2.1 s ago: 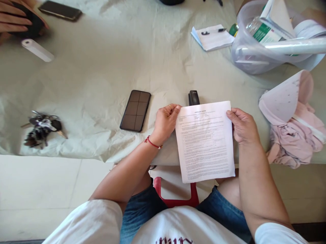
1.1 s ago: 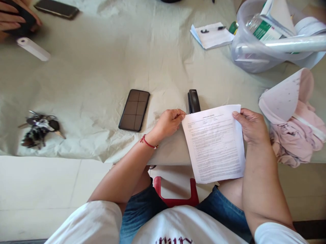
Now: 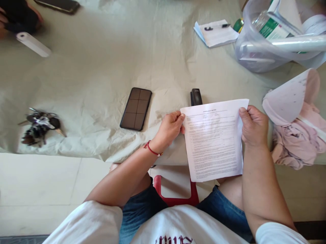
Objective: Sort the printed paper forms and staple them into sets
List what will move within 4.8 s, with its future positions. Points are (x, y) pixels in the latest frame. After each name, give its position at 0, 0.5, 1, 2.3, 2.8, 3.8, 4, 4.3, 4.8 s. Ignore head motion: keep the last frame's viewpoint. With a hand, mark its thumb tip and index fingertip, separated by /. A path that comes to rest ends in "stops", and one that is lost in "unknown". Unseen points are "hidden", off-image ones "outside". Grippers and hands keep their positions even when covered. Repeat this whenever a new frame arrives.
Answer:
stack of printed paper forms: (214, 140) (214, 139) (215, 140) (217, 151) (217, 156) (214, 156) (214, 156) (216, 152) (218, 150)
left hand: (184, 115)/(183, 123) (184, 114)/(184, 122) (190, 116)/(189, 122) (146, 112)/(129, 99) (145, 111)/(132, 100) (179, 111)/(177, 109) (177, 111)/(177, 112) (177, 112)/(177, 112) (183, 116)/(184, 119)
right hand: (238, 108)/(236, 113) (238, 108)/(237, 116) (237, 109)/(236, 115) (225, 118)/(222, 121) (224, 121)/(220, 123) (222, 121)/(221, 123) (222, 121)/(221, 123) (226, 119)/(225, 120) (231, 118)/(231, 119)

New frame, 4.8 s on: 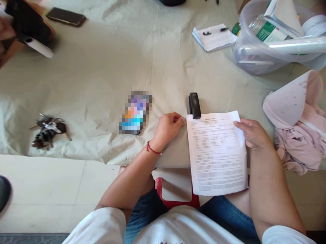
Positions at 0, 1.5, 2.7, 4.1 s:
stack of printed paper forms: (217, 153) (220, 152) (221, 153) (208, 143)
left hand: (181, 119)/(183, 123) (194, 115)/(199, 109) (199, 121)/(205, 114) (171, 106)/(184, 114)
right hand: (230, 122)/(230, 122) (233, 122)/(232, 122) (232, 122)/(231, 122) (229, 119)/(225, 117)

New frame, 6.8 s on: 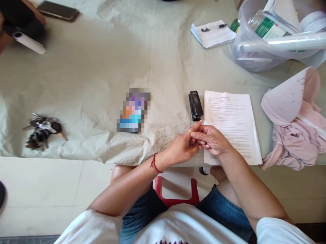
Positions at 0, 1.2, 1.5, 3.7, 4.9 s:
stack of printed paper forms: (232, 127) (233, 127) (229, 130) (196, 119) (197, 119)
printed paper form sheet: hidden hidden (238, 121) hidden (276, 131)

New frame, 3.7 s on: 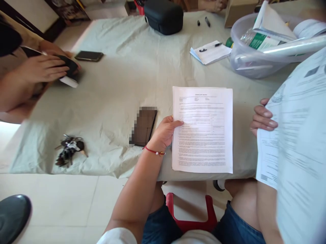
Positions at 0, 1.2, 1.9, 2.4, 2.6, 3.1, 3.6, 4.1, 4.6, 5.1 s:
stack of printed paper forms: (202, 129) (204, 130) (204, 130) (204, 130) (200, 130) (187, 129) (183, 129) (184, 131) (185, 130) (183, 133)
printed paper form sheet: hidden (295, 136) (274, 130) (261, 126) (249, 132) (227, 131) (217, 136) (220, 134) (225, 131) (219, 137)
left hand: (187, 122)/(187, 120) (188, 119)/(188, 119) (187, 120)/(187, 119) (188, 120)/(187, 119) (185, 120)/(185, 119) (185, 120)/(184, 118) (189, 115)/(187, 119) (185, 122)/(184, 120) (189, 117)/(181, 120) (188, 115)/(184, 117)

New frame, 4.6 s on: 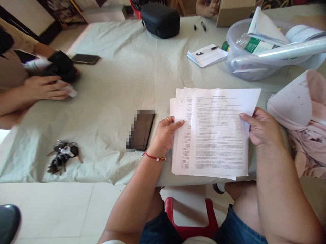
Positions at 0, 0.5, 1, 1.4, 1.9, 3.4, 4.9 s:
stack of printed paper forms: (184, 133) (182, 136) (191, 134) (191, 135) (189, 132) (185, 131) (186, 131)
printed paper form sheet: (224, 133) (218, 139) (243, 130) (242, 133) (243, 131) (228, 135) (238, 133)
left hand: (188, 120)/(180, 123) (187, 118)/(183, 120) (184, 117)/(178, 122) (183, 119)/(176, 123) (180, 116)/(173, 119) (182, 116)/(177, 116) (179, 121)/(175, 122)
right hand: (237, 115)/(244, 112) (230, 119)/(236, 114) (260, 114)/(266, 108) (261, 115)/(267, 110) (262, 113)/(265, 107) (241, 117)/(246, 109) (254, 114)/(255, 107)

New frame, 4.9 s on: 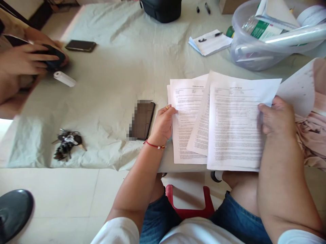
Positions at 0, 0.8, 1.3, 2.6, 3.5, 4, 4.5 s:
printed paper form sheet: (238, 125) (237, 132) (238, 132) (231, 127) (228, 125) (231, 123) (233, 124)
left hand: (180, 111)/(176, 112) (180, 111)/(177, 112) (180, 110)/(175, 113) (193, 112)/(185, 112) (190, 107)/(185, 115) (181, 109)/(175, 114) (178, 109)/(172, 112)
right hand: (255, 105)/(257, 98) (250, 106)/(253, 100) (251, 106)/(253, 99) (245, 106)/(248, 101) (244, 107)/(247, 101) (250, 106)/(253, 99) (249, 106)/(252, 99)

